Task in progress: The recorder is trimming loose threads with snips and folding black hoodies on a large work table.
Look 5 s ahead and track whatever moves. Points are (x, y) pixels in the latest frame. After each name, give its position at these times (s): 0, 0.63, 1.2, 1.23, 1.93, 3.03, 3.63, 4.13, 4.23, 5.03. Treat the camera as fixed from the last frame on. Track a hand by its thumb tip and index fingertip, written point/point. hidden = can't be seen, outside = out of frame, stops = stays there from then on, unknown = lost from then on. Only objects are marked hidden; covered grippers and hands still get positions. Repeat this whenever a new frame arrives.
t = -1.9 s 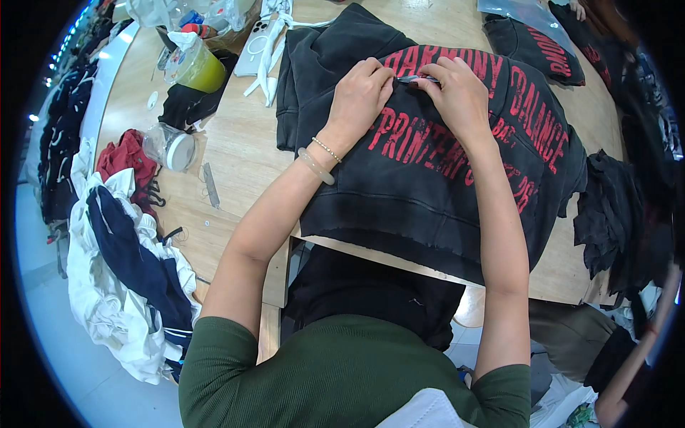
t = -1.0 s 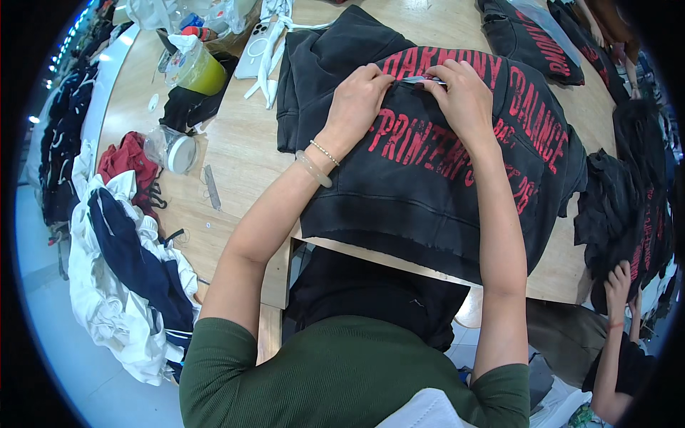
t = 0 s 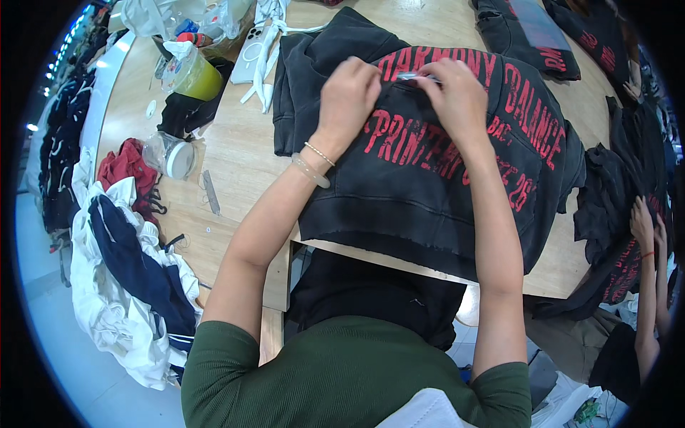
black hoodie with red lettering: (437, 134) (437, 134) (437, 134) (437, 134) (437, 134) (451, 120) (451, 123) (440, 184) (446, 187) (439, 187)
red-handled thread snips: (416, 76) (541, 217) (567, 252) (569, 257) (546, 268) (567, 210) (569, 225) (583, 218) (613, 217) (497, 237)
left hand: (375, 77)/(372, 76) (152, 417)/(201, 422) outside outside outside/(213, 415) (295, 105)/(298, 104) (284, 138)/(289, 139) (264, 85)/(266, 85) (271, 55)/(273, 55) (386, 247)/(385, 212)
right hand: (422, 79)/(428, 73) (552, 210)/(539, 203) (577, 259)/(567, 243) (579, 263)/(570, 248) (541, 264)/(545, 249) (554, 197)/(554, 198) (557, 223)/(557, 221) (574, 205)/(572, 211) (597, 201)/(595, 206) (484, 230)/(493, 231)

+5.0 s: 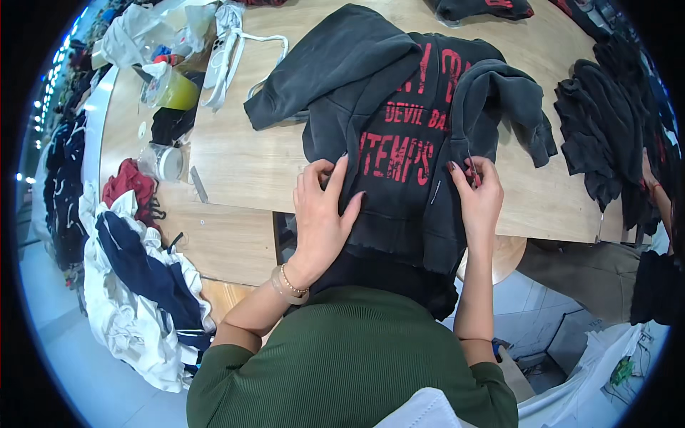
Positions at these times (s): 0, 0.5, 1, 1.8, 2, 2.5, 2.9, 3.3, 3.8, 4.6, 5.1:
black hoodie with red lettering: (401, 134) (409, 134) (418, 141) (414, 171) (414, 167) (414, 169) (413, 167) (406, 173) (407, 157) (402, 170) (399, 167)
red-handled thread snips: (473, 171) (498, 164) (580, 205) (485, 103) (470, 102) (451, 92) (483, 83) (482, 68) (517, 49) (436, 62) (429, 74)
left hand: (352, 195)/(341, 157) (362, 195)/(363, 182) (260, 121)/(260, 110) (439, 71)/(444, 67) (434, 69)/(441, 67) (434, 66)/(441, 63) (396, 24)/(401, 22) (359, 76)/(352, 61) outside (388, 78)/(380, 72) (380, 67)/(369, 56)
right hand: (456, 166)/(468, 166) (476, 162)/(473, 157) (555, 188)/(555, 191) (481, 107)/(484, 105) (466, 106)/(474, 112) (446, 91)/(458, 97) (480, 82)/(484, 91) (465, 72)/(478, 84) (499, 51)/(493, 40) (422, 65)/(410, 59) (430, 75)/(435, 77)

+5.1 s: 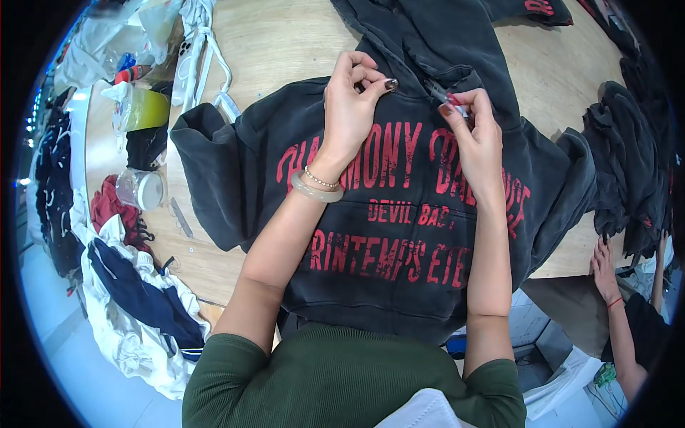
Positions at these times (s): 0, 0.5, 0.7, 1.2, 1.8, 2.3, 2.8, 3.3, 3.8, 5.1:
red-handled thread snips: (449, 101) (418, 105) (432, 100) (462, 106) (450, 114) (448, 109) (423, 104) (517, 63) (507, 103) (516, 81)
left hand: (387, 82)/(373, 67) (391, 76)/(377, 61) (382, 72)/(370, 58) (397, 103)/(402, 93) (382, 116)/(388, 106) (389, 95)/(389, 88) (389, 95)/(389, 87) (375, 43)/(371, 34) (408, 114)/(429, 106) (437, 76)/(439, 70)
right hand: (451, 104)/(457, 104) (418, 109)/(432, 109) (435, 106)/(442, 104) (465, 111)/(470, 113) (449, 116)/(456, 118) (448, 113)/(460, 108) (423, 108)/(435, 106) (489, 55)/(504, 64) (500, 100)/(507, 110) (512, 79)/(518, 92)

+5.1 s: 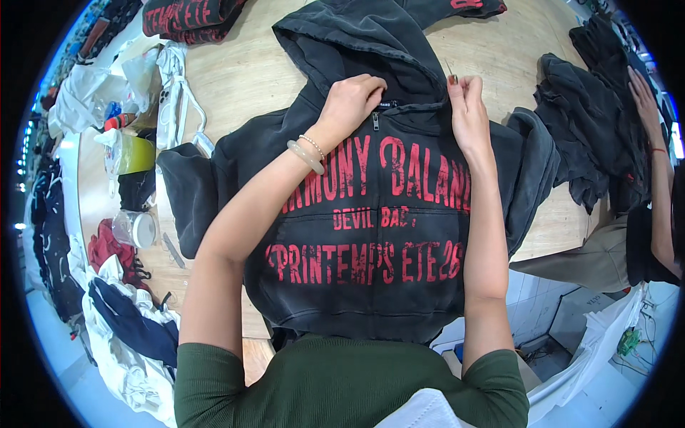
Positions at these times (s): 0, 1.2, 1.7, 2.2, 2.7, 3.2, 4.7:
black hoodie with red lettering: (372, 217) (372, 218) (372, 218) (373, 218) (374, 218) (372, 218) (335, 260)
red-handled thread snips: (453, 79) (441, 102) (421, 108) (411, 106) (509, 108) (504, 122) (550, 203)
left hand: (381, 93)/(382, 87) (391, 110)/(391, 104) (387, 97)/(388, 92) unknown
right hand: (446, 78)/(458, 89) (436, 98)/(441, 101) (414, 106)/(427, 104) (405, 105)/(418, 102) (513, 110)/(505, 109) (507, 122)/(499, 121) (502, 43)/(502, 24)

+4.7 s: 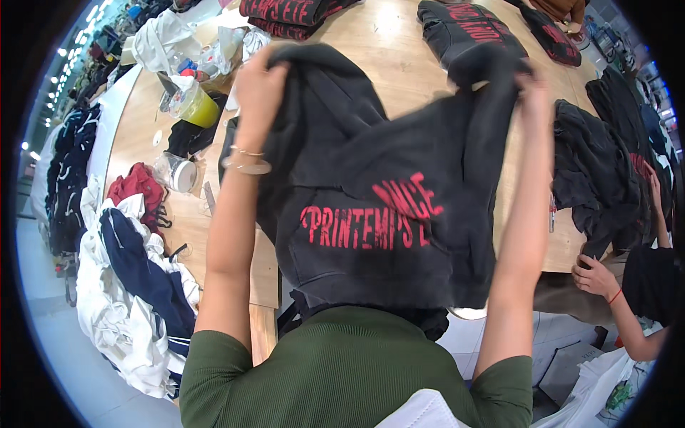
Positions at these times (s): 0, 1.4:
left hand: (286, 67)/(276, 56) (444, 125)/(443, 121)
right hand: (518, 79)/(519, 65) (532, 216)/(551, 211)

